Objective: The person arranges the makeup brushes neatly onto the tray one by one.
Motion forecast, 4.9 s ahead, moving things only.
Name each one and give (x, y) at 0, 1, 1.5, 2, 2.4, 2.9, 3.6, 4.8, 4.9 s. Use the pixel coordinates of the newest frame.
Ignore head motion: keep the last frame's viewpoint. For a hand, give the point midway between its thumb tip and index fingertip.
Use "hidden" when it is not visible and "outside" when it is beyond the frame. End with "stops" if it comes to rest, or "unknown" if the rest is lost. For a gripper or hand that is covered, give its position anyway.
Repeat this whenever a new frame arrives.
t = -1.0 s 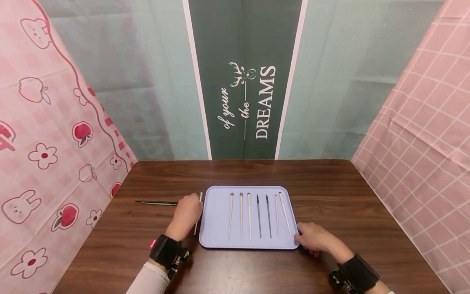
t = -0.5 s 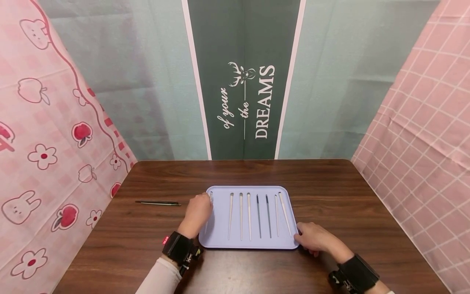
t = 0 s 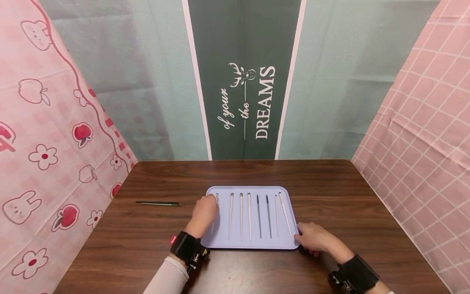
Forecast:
left hand: (218, 207) (224, 208) (225, 207) (224, 207) (224, 207) (225, 208) (214, 203) (183, 207) (180, 208)

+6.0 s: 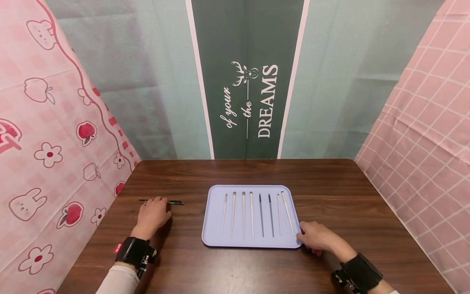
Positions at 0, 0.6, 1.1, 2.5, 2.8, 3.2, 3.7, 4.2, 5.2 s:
green makeup brush: (164, 202) (165, 203) (165, 203) (177, 209) (184, 210) (195, 213) (203, 214) (209, 212) (216, 214)
left hand: (171, 210) (169, 209) (169, 206) (182, 207) (188, 207) (199, 208) (207, 208) (213, 206) (219, 208)

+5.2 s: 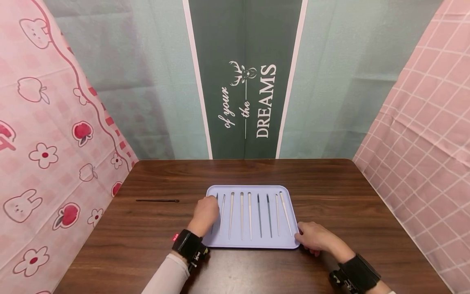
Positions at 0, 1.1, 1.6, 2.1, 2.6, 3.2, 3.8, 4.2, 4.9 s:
left hand: (217, 208) (218, 208) (218, 207) (206, 202) (179, 201) (159, 202) (158, 202) (161, 204) (166, 203)

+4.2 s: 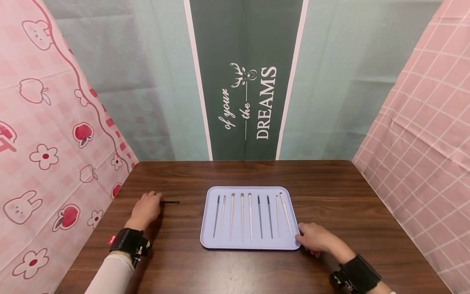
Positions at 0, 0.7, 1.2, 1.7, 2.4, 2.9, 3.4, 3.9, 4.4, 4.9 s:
black makeup brush: (158, 202) (159, 201) (161, 204) (163, 209) (170, 213) (180, 214) (192, 214) (202, 215) (207, 215) (209, 215)
left hand: (161, 205) (166, 204) (167, 205) (169, 207) (175, 208) (184, 209) (197, 208) (206, 209) (211, 208) (212, 209)

